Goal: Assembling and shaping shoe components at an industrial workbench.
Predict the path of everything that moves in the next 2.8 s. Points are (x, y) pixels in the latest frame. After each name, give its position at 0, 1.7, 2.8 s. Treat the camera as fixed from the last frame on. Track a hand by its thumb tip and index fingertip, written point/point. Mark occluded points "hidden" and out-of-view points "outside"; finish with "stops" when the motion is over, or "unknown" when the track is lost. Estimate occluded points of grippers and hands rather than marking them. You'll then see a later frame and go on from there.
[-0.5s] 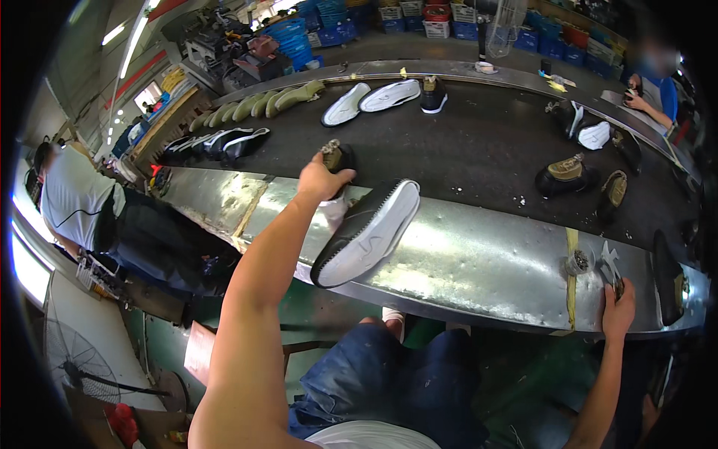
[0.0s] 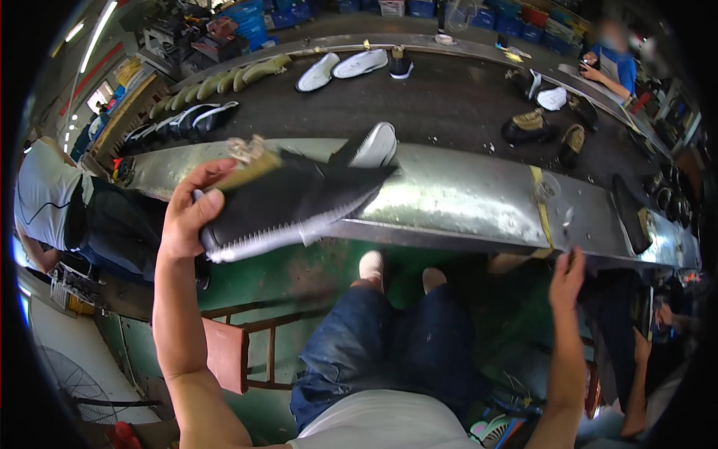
black and olive shoe with white insole: (289, 204) (404, 348) (413, 344)
metal lasting pliers: (568, 233) (435, 335) (456, 329)
left hand: (221, 196)/(237, 166) (411, 318)/(416, 293) (407, 331)/(418, 290)
right hand: (562, 256)/(573, 246) (432, 363)/(427, 360) (439, 354)/(452, 345)

